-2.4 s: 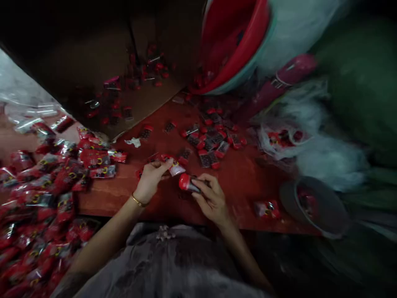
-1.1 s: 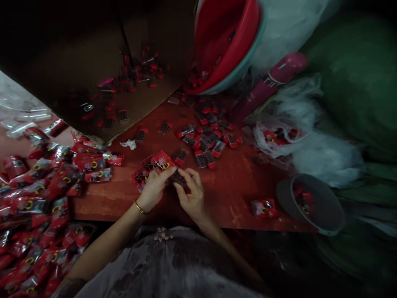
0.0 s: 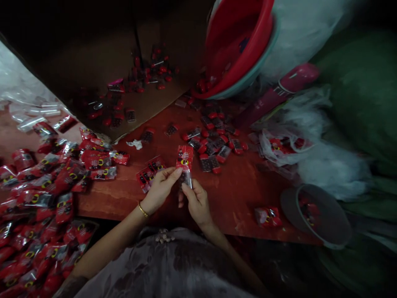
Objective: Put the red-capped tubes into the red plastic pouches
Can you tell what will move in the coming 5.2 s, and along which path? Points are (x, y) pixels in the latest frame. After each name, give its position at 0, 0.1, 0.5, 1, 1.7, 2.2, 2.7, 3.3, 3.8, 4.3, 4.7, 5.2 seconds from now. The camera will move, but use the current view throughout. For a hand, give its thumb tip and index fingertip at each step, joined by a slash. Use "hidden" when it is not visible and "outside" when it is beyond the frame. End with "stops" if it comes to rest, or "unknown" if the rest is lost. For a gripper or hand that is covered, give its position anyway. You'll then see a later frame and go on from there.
red plastic pouch: (184, 163) (186, 165) (184, 166) (181, 170) (152, 175) hidden hidden hidden hidden hidden hidden hidden
red-capped clear tube: (185, 174) (187, 175) (185, 177) (187, 182) (158, 181) hidden hidden hidden hidden hidden hidden hidden
red plastic pouch: hidden hidden hidden hidden hidden (158, 167) (161, 162) (167, 159) (172, 159) (172, 162) (171, 166) (174, 168)
red-capped clear tube: (187, 159) (187, 159) (187, 159) (187, 159) (187, 159) (189, 165) (190, 171) (191, 172) (197, 165) (197, 165) (193, 174) (192, 191)
left hand: (183, 171)/(185, 180) (187, 175)/(187, 184) (186, 168)/(186, 181) (193, 174)/(195, 178) (164, 181)/(168, 178) (78, 159)/(98, 157) (164, 170)/(160, 157) (172, 164)/(170, 158) (175, 166)/(170, 156) (173, 166)/(171, 168) (170, 162)/(165, 164) (173, 166)/(174, 168)
right hand: (184, 183)/(183, 192) (184, 184)/(184, 193) (183, 187)/(184, 195) (184, 190)/(184, 196) (164, 187)/(163, 187) (177, 165)/(181, 154) (187, 175)/(190, 162) (189, 175)/(190, 163) (179, 166)/(172, 171) (178, 168)/(172, 176) (203, 173)/(191, 162) (196, 195)/(190, 195)

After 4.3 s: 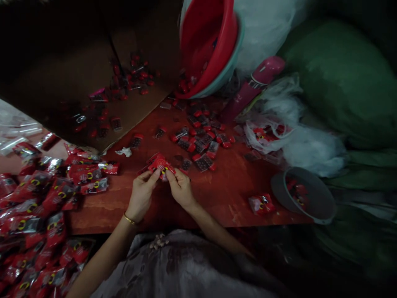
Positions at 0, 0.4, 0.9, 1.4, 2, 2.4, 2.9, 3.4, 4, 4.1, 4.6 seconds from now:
red plastic pouch: (161, 166) (160, 170) (163, 171) (165, 175) (167, 165) (165, 165) (153, 171) hidden hidden hidden hidden
red-capped clear tube: (185, 165) (184, 174) (183, 191) (179, 187) (177, 180) (173, 175) (160, 177) hidden hidden hidden hidden
red plastic pouch: hidden hidden hidden hidden hidden hidden hidden (155, 166) (162, 165) (164, 163) (168, 169)
red-capped clear tube: (205, 164) (205, 164) (205, 164) (205, 164) (205, 164) (205, 164) (205, 164) (190, 169) (186, 171) (187, 171) (192, 169)
left hand: (161, 170)/(161, 171) (158, 166)/(154, 168) (161, 169)/(164, 171) (165, 173)/(167, 170) (172, 174)/(172, 174) (173, 171)/(173, 173) (166, 178)/(165, 180) (135, 163)/(134, 157) (163, 165)/(165, 159) (165, 166)/(168, 159) (170, 175)/(170, 176)
right hand: (167, 171)/(164, 179) (194, 172)/(182, 162) (188, 195)/(182, 195) (183, 190)/(181, 192) (179, 186)/(176, 188) (176, 181)/(173, 185) (161, 181)/(166, 181) (190, 174)/(189, 164) (184, 177)/(184, 167) (180, 173)/(179, 164) (174, 176)/(170, 178)

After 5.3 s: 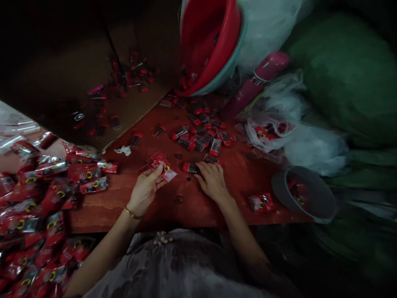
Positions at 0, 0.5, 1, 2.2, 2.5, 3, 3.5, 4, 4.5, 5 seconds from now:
red plastic pouch: (164, 171) (167, 175) (166, 179) (165, 169) (174, 168) (171, 174) (72, 166) hidden hidden hidden
red-capped clear tube: (190, 168) (184, 190) (183, 190) (174, 181) (179, 178) (179, 181) hidden hidden hidden hidden
red plastic pouch: hidden hidden hidden hidden hidden hidden (157, 164) (160, 163) (164, 161) (164, 165)
red-capped clear tube: (211, 160) (211, 160) (211, 160) (211, 160) (211, 160) (211, 160) (208, 161) (184, 166) stops
left hand: (164, 165)/(161, 169) (166, 170)/(166, 174) (166, 173)/(168, 175) (177, 176)/(177, 184) (174, 172)/(178, 185) (182, 177)/(181, 184) (58, 169)/(79, 162) (165, 163)/(164, 158) (164, 164)/(168, 158) (169, 172)/(168, 173)
right hand: (196, 173)/(195, 163) (196, 189)/(189, 190) (194, 188)/(187, 191) (184, 183)/(178, 183) (189, 182)/(184, 183) (185, 180)/(185, 184) (203, 162)/(208, 155) (184, 173)/(186, 163) (179, 168)/(176, 162) (172, 173)/(168, 177)

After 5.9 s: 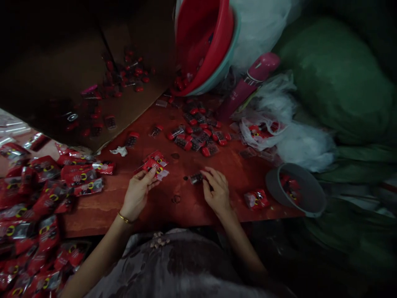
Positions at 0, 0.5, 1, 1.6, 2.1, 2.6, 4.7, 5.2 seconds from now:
red plastic pouch: (156, 169) (158, 174) (163, 174) (168, 179) (164, 171) (164, 167) hidden hidden
red-capped clear tube: (197, 178) (193, 172) (189, 189) (181, 190) (175, 183) (172, 177) hidden hidden
red plastic pouch: hidden hidden hidden hidden hidden hidden (151, 167) (159, 162)
left hand: (157, 169)/(153, 170) (160, 172)/(156, 173) (162, 171)/(161, 175) (170, 178)/(169, 176) (175, 178)/(173, 175) (173, 173)/(174, 174) (155, 203)/(158, 192) (155, 167)/(157, 164)
right hand: (206, 180)/(200, 172) (190, 177)/(196, 163) (197, 186)/(189, 182) (189, 188)/(181, 186) (184, 183)/(177, 180) (175, 184)/(177, 184) (161, 167)/(157, 163) (163, 174)/(166, 157)

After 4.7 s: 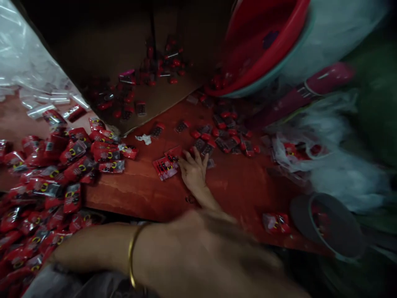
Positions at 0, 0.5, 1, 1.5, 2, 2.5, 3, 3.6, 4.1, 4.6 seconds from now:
red plastic pouch: (172, 161) (181, 157) (183, 163) (178, 167) (184, 171) (182, 167) (179, 161) (177, 163) (105, 137) hidden
red-capped clear tube: hidden hidden (212, 163) (206, 163) (204, 191) (199, 184) (196, 171) (189, 172) (113, 136) hidden
red-capped clear tube: hidden hidden (212, 148) (212, 148) (212, 148) (212, 148) (212, 148) (212, 148) (206, 144) (209, 174)
left hand: (184, 198)/(187, 188) (184, 162)/(184, 159) (187, 169)/(187, 165) (183, 165)/(179, 167) (188, 168)/(184, 170) (194, 176)/(190, 170) (195, 173)/(189, 169) (192, 170)/(191, 178) (109, 136)/(126, 139) (184, 158)/(185, 153)
right hand: (182, 163)/(178, 158) (188, 170)/(194, 155) (192, 171)/(186, 178) (207, 165)/(210, 159) (205, 193)/(204, 188) (199, 186)/(198, 183) (201, 178)/(199, 175) (190, 176)/(194, 177) (202, 152)/(205, 142) (203, 179)/(205, 167)

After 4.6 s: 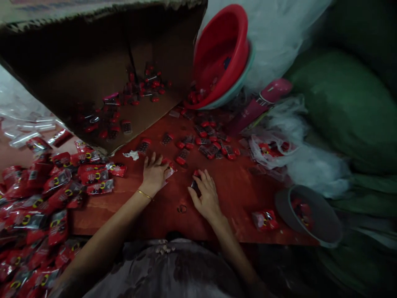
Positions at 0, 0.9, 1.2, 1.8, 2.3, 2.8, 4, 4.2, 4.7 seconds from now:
red plastic pouch: (168, 169) (171, 169) (175, 170) (175, 175) (180, 183) (179, 174) (171, 169) (171, 168) (179, 165)
red-capped clear tube: (195, 181) (199, 176) (199, 176) (195, 180) (190, 196) (186, 187) (182, 176) (179, 179) (186, 177)
left hand: (171, 169)/(172, 164) (177, 173)/(175, 171) (178, 173)/(176, 169) (175, 171)/(172, 172) (179, 177)/(179, 175) (184, 182)/(179, 178) (178, 173)/(181, 181) (173, 173)/(182, 183) (170, 167)/(179, 172)
right hand: (190, 187)/(191, 175) (179, 173)/(178, 184) (181, 175)/(177, 179) (196, 184)/(197, 182) (194, 193)/(192, 194) (191, 188)/(189, 188) (190, 183)/(186, 191) (187, 187)/(185, 195) (192, 187)/(189, 195)

